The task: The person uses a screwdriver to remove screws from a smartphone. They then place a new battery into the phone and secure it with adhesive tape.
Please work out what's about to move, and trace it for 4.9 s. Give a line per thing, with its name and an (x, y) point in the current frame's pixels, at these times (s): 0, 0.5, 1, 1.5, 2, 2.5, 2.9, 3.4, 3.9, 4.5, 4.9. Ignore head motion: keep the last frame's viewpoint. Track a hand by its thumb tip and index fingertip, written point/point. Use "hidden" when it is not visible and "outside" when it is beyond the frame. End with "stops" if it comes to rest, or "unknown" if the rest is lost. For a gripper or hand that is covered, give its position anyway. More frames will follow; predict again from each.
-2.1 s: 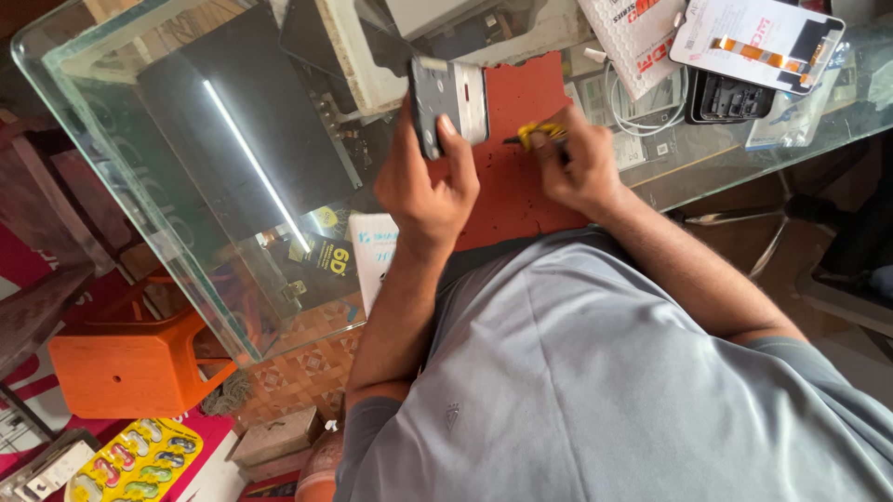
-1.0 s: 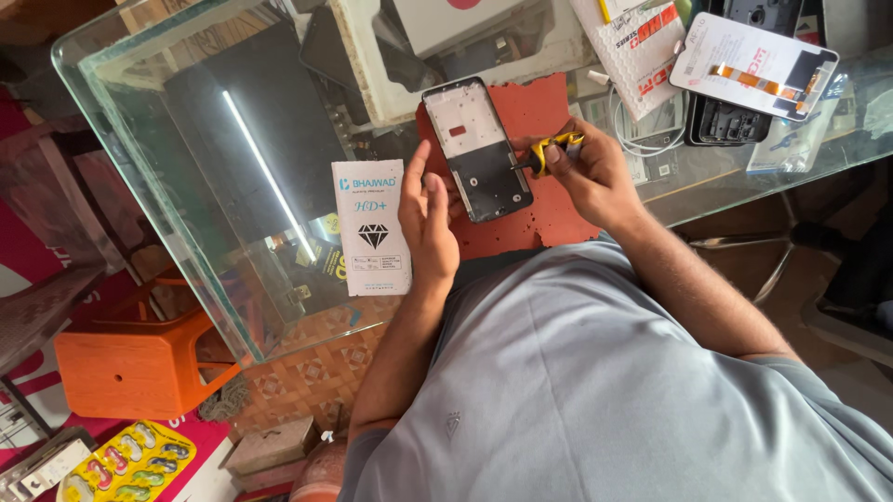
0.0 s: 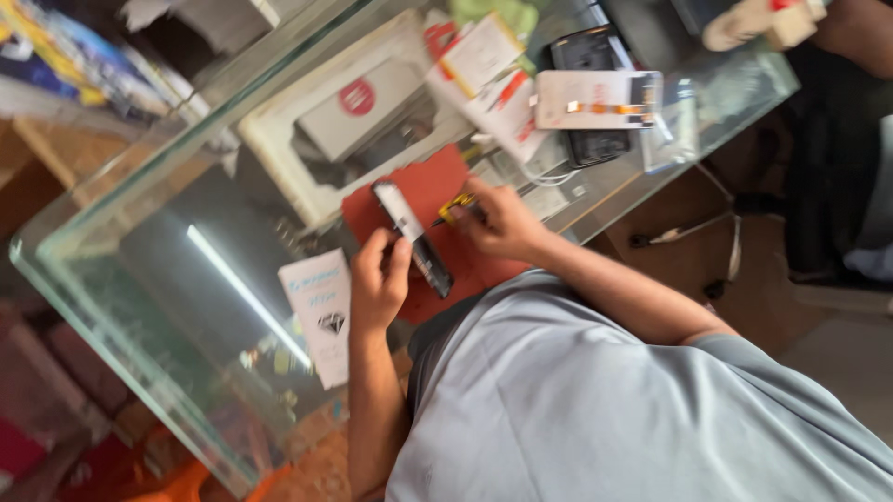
yellow glue tube: (458, 208) (472, 185) (431, 164) (426, 172) (426, 173) (430, 173) (429, 174) (429, 177) (431, 182) (433, 185) (436, 190)
left hand: (405, 243)/(405, 254) (412, 231)/(379, 180) stops
right hand: (457, 213)/(453, 198) (470, 189)/(467, 180) (434, 171)/(445, 165) (443, 181)/(442, 169) (443, 181)/(439, 163) (442, 178)/(443, 167) (443, 182)/(443, 169) (445, 182)/(441, 169) (445, 187)/(446, 177) (447, 191)/(447, 182) (449, 193)/(450, 185)

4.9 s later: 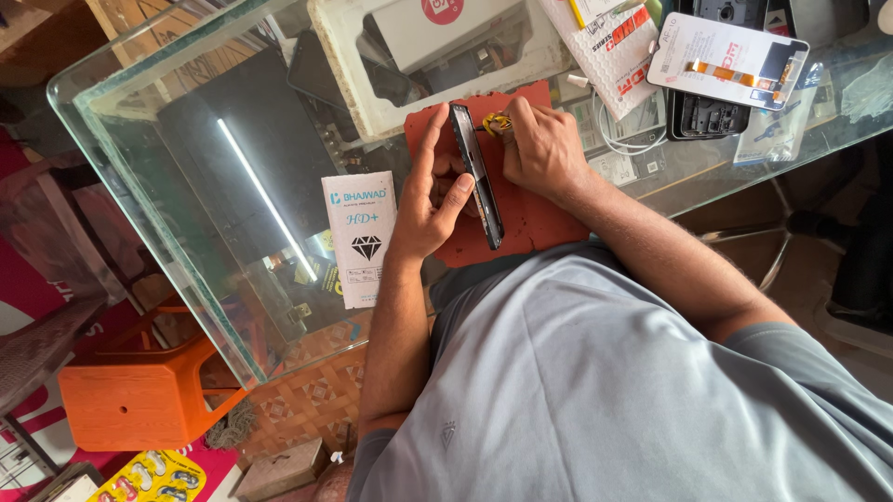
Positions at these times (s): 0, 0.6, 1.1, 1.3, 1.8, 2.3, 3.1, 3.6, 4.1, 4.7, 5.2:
yellow glue tube: (497, 124) (498, 130) (500, 134) (501, 138) (504, 147) (509, 158) (514, 175) (517, 186) (518, 195) (520, 204) (521, 210)
right hand: (510, 130)/(514, 120) (512, 136)/(516, 127) (518, 146)/(521, 136) (523, 149)/(521, 138) (526, 160)/(525, 146) (529, 169)/(524, 156) (539, 184)/(533, 176) (543, 196)/(533, 184) (546, 207)/(533, 192) (545, 213)/(531, 200) (547, 215)/(531, 205)

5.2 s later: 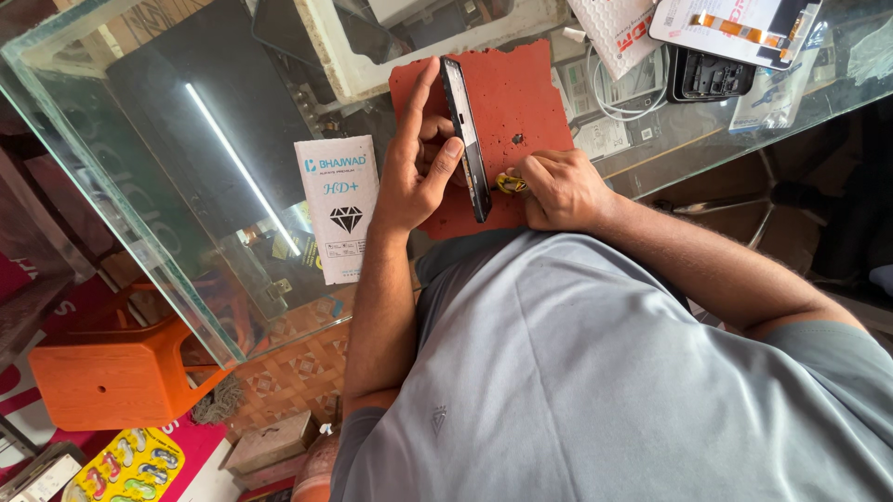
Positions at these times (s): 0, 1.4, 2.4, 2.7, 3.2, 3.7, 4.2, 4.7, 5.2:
black and silver phone frame: (466, 139) (442, 115) stops
yellow glue tube: (511, 181) (567, 149) (536, 153) (536, 152) (539, 149) (539, 146) (540, 143) (541, 139) (548, 129)
left hand: (459, 140)/(425, 64) (416, 135)/(418, 119) (422, 147)/(417, 121) stops
right hand: (538, 187)/(522, 176) (560, 149)/(571, 153) (549, 160)/(549, 157) (549, 159)/(549, 157) (552, 157)/(549, 147) (552, 155)/(553, 148) (552, 153)/(556, 147) (549, 146)/(556, 142) (549, 127)/(567, 133)

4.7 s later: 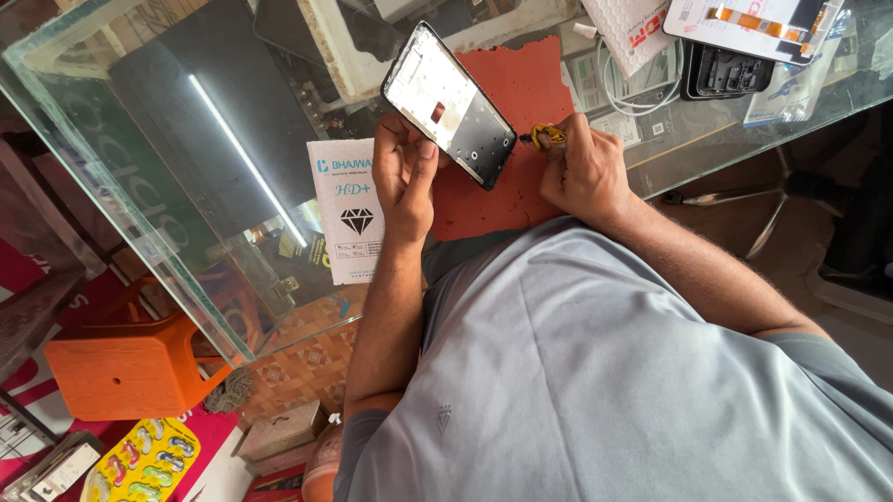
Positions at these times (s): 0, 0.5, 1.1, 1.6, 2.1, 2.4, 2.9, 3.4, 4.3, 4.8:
black and silver phone frame: (449, 106) (447, 106) (468, 119) (481, 131) (471, 141) (467, 148) (472, 150) (468, 148) (480, 146) (480, 144)
yellow glue tube: (548, 135) (555, 124) (612, 105) (614, 111) (544, 124) (490, 128) (493, 101) (476, 149) (543, 181) (563, 159)
left hand: (428, 146)/(423, 120) (427, 143)/(420, 121) (350, 127)/(445, 83) (329, 137)/(438, 125) (354, 120)/(450, 87) (348, 128)/(456, 86) (351, 133)/(455, 101) (349, 136)/(458, 89) (351, 129)/(454, 90) (350, 128)/(454, 87)
right hand: (556, 142)/(564, 138) (556, 123)/(575, 129) (609, 99)/(615, 114) (610, 105)/(620, 122) (535, 123)/(550, 123) (496, 124)/(504, 125) (503, 102)/(507, 100) (502, 153)/(495, 145) (565, 185)/(561, 182) (580, 166)/(579, 163)

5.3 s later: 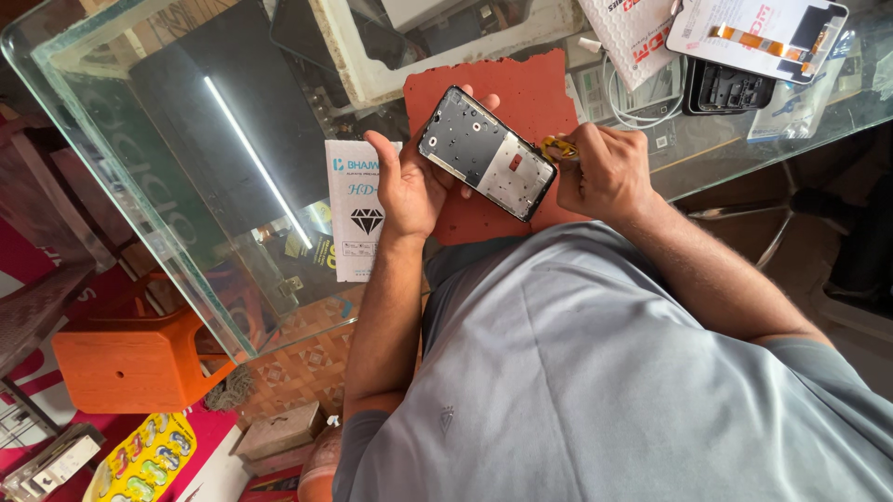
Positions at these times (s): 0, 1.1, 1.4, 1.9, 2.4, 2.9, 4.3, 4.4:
black and silver phone frame: (488, 153) (479, 154) (482, 153) (477, 153) (468, 142) (481, 150) stops
yellow glue tube: (560, 146) (497, 132) (501, 113) (471, 118) (467, 161) (521, 179) (617, 75) (625, 84)
left hand: (360, 131)/(463, 97) (359, 130)/(462, 96) (361, 132)/(462, 102) (360, 135)/(462, 103) (358, 131)/(463, 98) (358, 128)/(460, 98) (384, 125)/(411, 101) (401, 126)/(396, 97)
right hand: (578, 158)/(573, 148) (523, 141)/(520, 131) (523, 115)/(523, 113) (498, 124)/(492, 115) (498, 167)/(485, 152) (550, 189)/(544, 179) (608, 89)/(612, 68) (611, 100)/(612, 79)

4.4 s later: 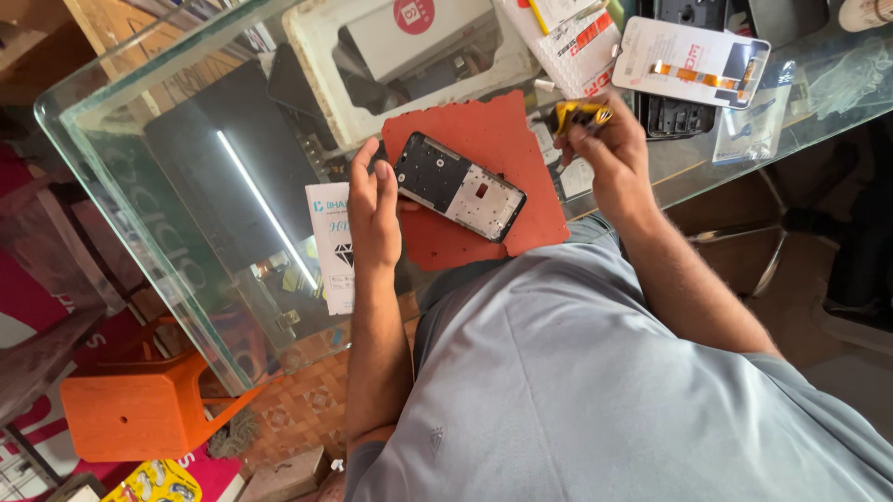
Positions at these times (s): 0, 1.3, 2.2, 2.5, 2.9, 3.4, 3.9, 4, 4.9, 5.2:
yellow glue tube: (582, 116) (449, 236) (467, 245) (464, 243) (484, 249) (601, 115) outside stops
small white glue cap: (544, 86) (527, 121) (509, 236) (506, 241) hidden hidden hidden hidden hidden hidden
phone display panel with orange flex cable: (691, 63) (691, 63) (691, 63) (691, 63) (691, 63) (691, 63) (691, 63) (691, 63) (692, 57) (710, 41)
left hand: (382, 164)/(379, 138) (498, 205)/(458, 228) (493, 226)/(476, 235) (493, 209)/(469, 236) (496, 199)/(474, 231) (515, 225)/(438, 144) (391, 172)/(370, 144) (399, 168)/(381, 145) (421, 149)/(409, 155) (414, 144)/(406, 154)
right hand: (575, 130)/(573, 112) (529, 127)/(529, 114) (510, 236)/(516, 222) (503, 243)/(510, 226) (482, 240)/(507, 245) (584, 129)/(580, 115) (659, 26)/outside (533, 159)/(551, 101) (693, 107)/outside (707, 95)/(761, 9)

